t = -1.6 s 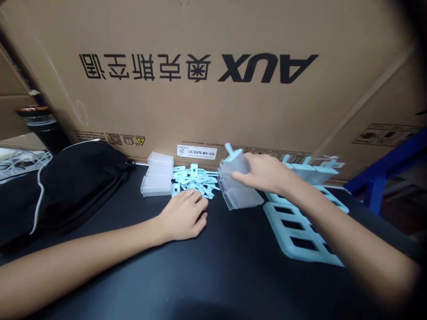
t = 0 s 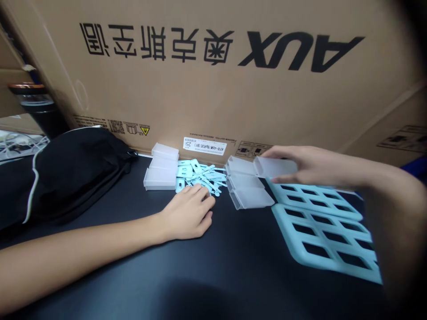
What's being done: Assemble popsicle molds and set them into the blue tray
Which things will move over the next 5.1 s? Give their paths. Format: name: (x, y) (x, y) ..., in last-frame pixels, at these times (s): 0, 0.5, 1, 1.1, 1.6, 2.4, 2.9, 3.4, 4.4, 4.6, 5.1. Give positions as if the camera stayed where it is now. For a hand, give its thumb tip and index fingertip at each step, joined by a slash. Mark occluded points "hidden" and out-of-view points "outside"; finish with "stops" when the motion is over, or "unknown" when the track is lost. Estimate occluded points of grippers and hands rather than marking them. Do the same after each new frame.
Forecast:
translucent popsicle mold: (275, 167) (249, 169) (248, 172) stops
left hand: (211, 213)/(208, 209) (211, 213)/(208, 209) (217, 213)/(217, 204) (224, 212)/(225, 197) (237, 208)/(235, 191) (238, 197)/(229, 191) (234, 193)/(230, 191) (232, 192)/(230, 191) (230, 189)/(233, 186) stops
right hand: (271, 176)/(259, 158) (257, 183)/(249, 167) unknown

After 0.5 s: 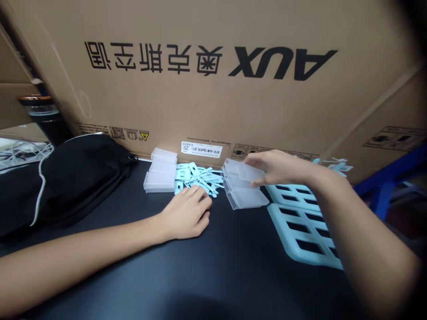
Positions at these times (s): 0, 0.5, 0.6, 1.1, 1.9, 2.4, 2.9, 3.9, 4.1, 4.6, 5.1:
translucent popsicle mold: (249, 198) (249, 198) (249, 198) (249, 198) (256, 203) (247, 198) stops
left hand: (209, 213)/(207, 209) (215, 213)/(214, 204) (221, 212)/(222, 198) (234, 208)/(232, 192) (235, 198)/(227, 192) (231, 194)/(228, 192) (229, 193)/(227, 192) (227, 190)/(230, 188) stops

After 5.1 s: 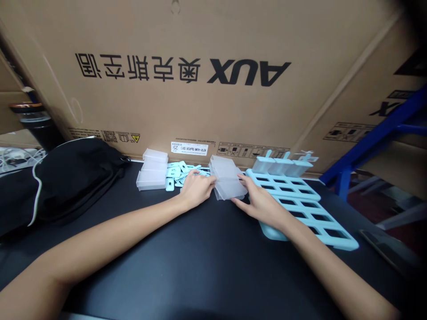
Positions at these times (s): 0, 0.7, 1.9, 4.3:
translucent popsicle mold: (300, 169) (300, 169) (300, 169) (300, 138)
left hand: (212, 184)/(215, 184) (214, 185)/(214, 185) (215, 186)/(215, 182) (221, 230)/(213, 227)
right hand: (234, 198)/(236, 175) (231, 199)/(239, 176) (228, 195)/(233, 172) (286, 144)/(285, 138)

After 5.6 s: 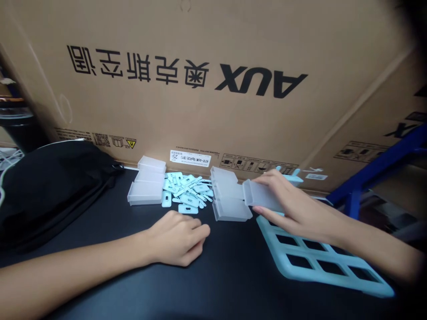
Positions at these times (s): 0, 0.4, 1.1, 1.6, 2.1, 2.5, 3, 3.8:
translucent popsicle mold: (262, 195) (247, 202) (237, 202) stops
left hand: (201, 239)/(196, 240) (210, 232)/(214, 224) (211, 234)/(216, 225) (210, 228)/(213, 222) (211, 215)/(217, 204) stops
right hand: (257, 209)/(252, 187) (242, 213)/(237, 191) (262, 177)/(257, 177) (250, 183)/(249, 188) (243, 186)/(248, 185) (243, 186)/(247, 186) (241, 187)/(247, 188) (241, 182)/(246, 189)

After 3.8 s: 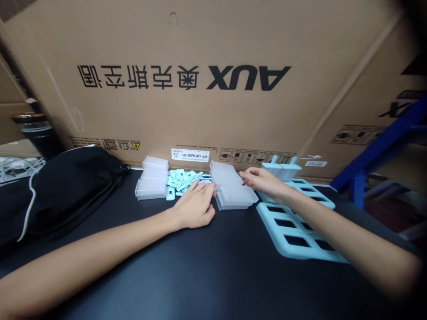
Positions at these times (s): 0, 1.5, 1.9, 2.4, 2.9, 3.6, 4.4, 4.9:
translucent popsicle mold: (289, 172) (289, 172) (289, 172) (289, 172) (289, 172) (296, 167) (304, 162) (223, 150)
left hand: (211, 206)/(217, 197) (215, 202)/(211, 192) (218, 202)/(211, 189) (216, 197)/(211, 189) (218, 196)/(213, 189) (219, 195)/(209, 184) (204, 198)/(203, 195) (191, 216)/(193, 212)
right hand: (238, 172)/(244, 179) (256, 180)/(249, 181) (252, 205)/(249, 189) (248, 207)/(247, 185) (242, 209)/(245, 182) unknown

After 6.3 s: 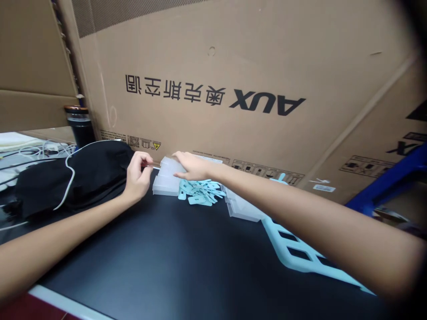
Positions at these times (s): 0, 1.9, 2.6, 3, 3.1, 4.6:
translucent popsicle mold: (278, 182) (278, 182) (278, 182) (276, 187) hidden (219, 168)
right hand: (175, 176)/(171, 160) (179, 177)/(176, 172) (286, 160)/(293, 157) (276, 180)/(278, 192) unknown

